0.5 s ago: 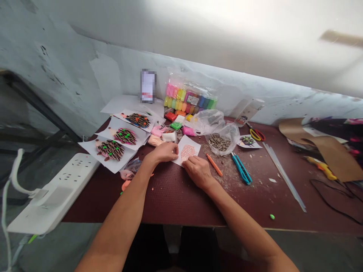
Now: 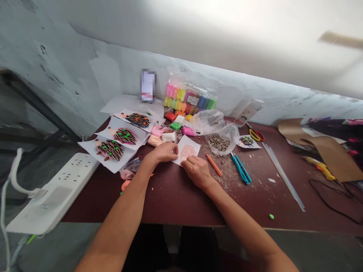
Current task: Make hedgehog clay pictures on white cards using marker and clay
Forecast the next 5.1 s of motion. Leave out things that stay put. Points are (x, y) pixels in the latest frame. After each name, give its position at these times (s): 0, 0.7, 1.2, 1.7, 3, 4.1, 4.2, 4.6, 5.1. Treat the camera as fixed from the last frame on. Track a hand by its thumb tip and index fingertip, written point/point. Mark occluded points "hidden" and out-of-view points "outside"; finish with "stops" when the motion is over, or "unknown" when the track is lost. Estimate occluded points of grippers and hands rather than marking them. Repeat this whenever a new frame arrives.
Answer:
left hand: (174, 156)/(177, 155) (174, 156)/(176, 155) (174, 157)/(176, 155) (174, 157)/(176, 155) (173, 156)/(176, 154) (174, 150)/(177, 150) (173, 149)/(177, 150) (174, 147)/(177, 148) (173, 148)/(176, 147)
right hand: (182, 162)/(185, 167) (190, 160)/(191, 166) (187, 162)/(189, 167) (188, 161)/(189, 165) (189, 164)/(186, 164) (204, 151)/(202, 157) (201, 151)/(199, 157) (194, 158)/(190, 159) (194, 158)/(192, 160)

